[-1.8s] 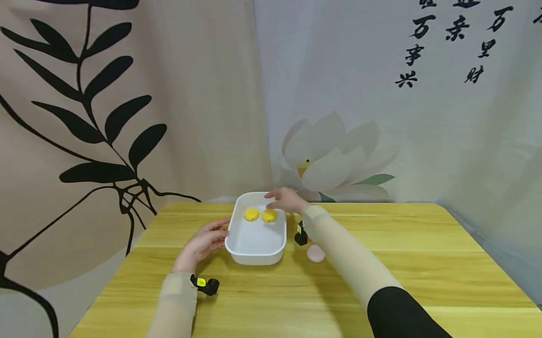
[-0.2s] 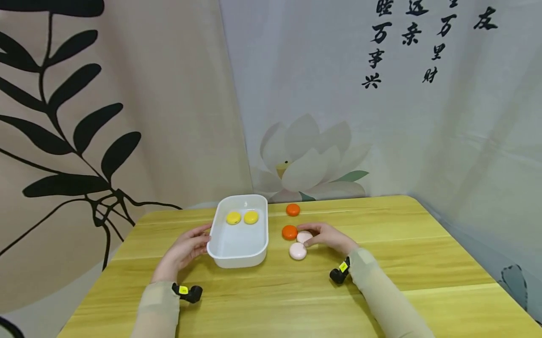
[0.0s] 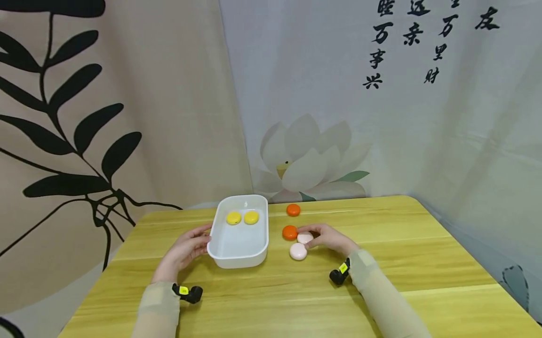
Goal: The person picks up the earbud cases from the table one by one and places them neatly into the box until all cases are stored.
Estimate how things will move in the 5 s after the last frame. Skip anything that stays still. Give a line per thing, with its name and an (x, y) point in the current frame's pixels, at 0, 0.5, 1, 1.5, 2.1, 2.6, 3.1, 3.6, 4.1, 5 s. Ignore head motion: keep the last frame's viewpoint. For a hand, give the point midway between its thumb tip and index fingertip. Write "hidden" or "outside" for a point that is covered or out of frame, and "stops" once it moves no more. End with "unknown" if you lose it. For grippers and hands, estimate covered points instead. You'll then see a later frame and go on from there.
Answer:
pink round earbud case: (305, 238) (304, 238) (305, 238) (305, 237) (305, 236) (306, 235) (306, 234) (308, 227) (306, 218) (303, 200)
right hand: (295, 238) (297, 239) (297, 239) (297, 237) (297, 236) (298, 235) (298, 233) (299, 227) (299, 217) (295, 200)

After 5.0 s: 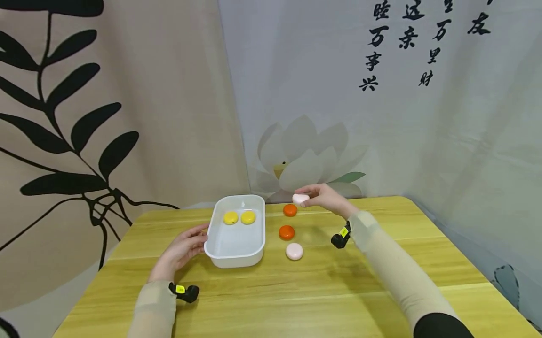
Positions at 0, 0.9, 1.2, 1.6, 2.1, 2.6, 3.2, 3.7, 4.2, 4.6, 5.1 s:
pink round earbud case: (301, 199) (295, 191) (290, 189) (284, 187) (276, 186) (271, 180) (264, 178) (257, 180) (249, 181) (241, 183) (237, 186)
right hand: (293, 199) (287, 191) (281, 189) (276, 187) (268, 186) (264, 180) (256, 179) (250, 180) (242, 181) (234, 184) (230, 186)

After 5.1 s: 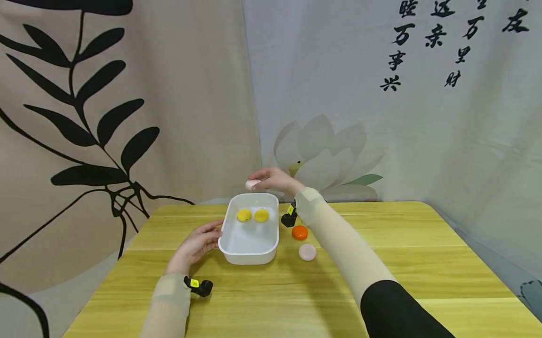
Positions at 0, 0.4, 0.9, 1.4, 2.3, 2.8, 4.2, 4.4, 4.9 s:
pink round earbud case: (252, 184) (249, 188) (246, 191) (243, 197) (240, 203) (240, 208) (242, 239) stops
right hand: (245, 184) (243, 187) (237, 191) (235, 197) (232, 203) (232, 208) (243, 196) (251, 191) (278, 178)

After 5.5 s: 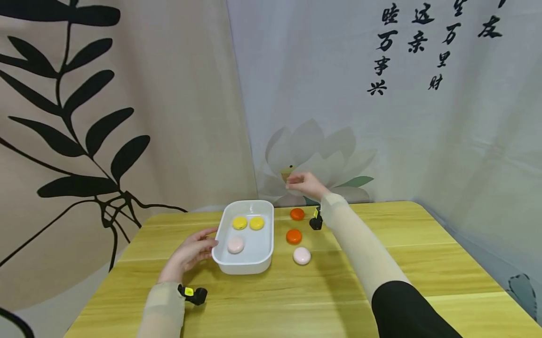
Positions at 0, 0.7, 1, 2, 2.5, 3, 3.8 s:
right hand: (282, 183) (288, 196) (289, 204) (288, 210) (288, 213) (290, 213) (293, 211)

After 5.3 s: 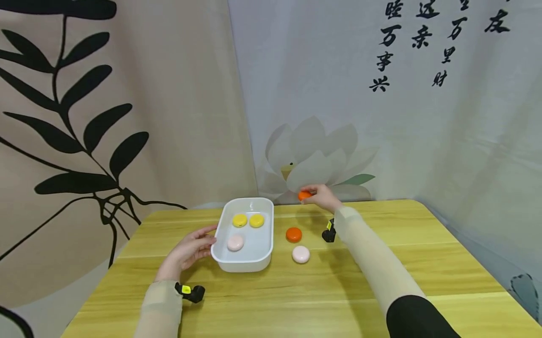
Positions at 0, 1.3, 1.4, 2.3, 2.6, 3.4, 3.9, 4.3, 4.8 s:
orange round earbud case: (305, 195) (298, 185) (297, 185) (290, 184) (287, 183) (278, 182) (272, 183) (264, 185) (256, 187)
right hand: (296, 196) (290, 186) (289, 186) (282, 184) (278, 183) (270, 182) (264, 184) (256, 186) (249, 188)

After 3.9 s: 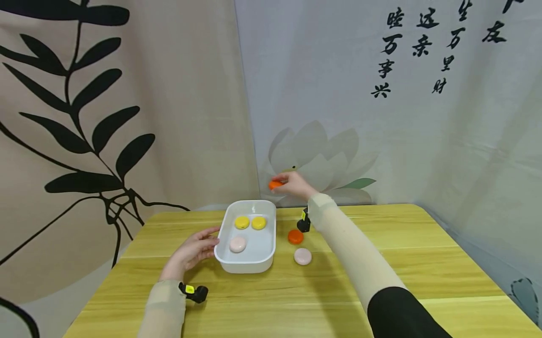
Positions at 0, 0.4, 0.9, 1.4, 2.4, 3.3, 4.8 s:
orange round earbud case: (275, 185) (268, 187) (260, 189) (252, 192) (244, 202) (239, 217) (237, 231)
right hand: (267, 186) (260, 188) (252, 189) (245, 193) (236, 203) (231, 218) (238, 207)

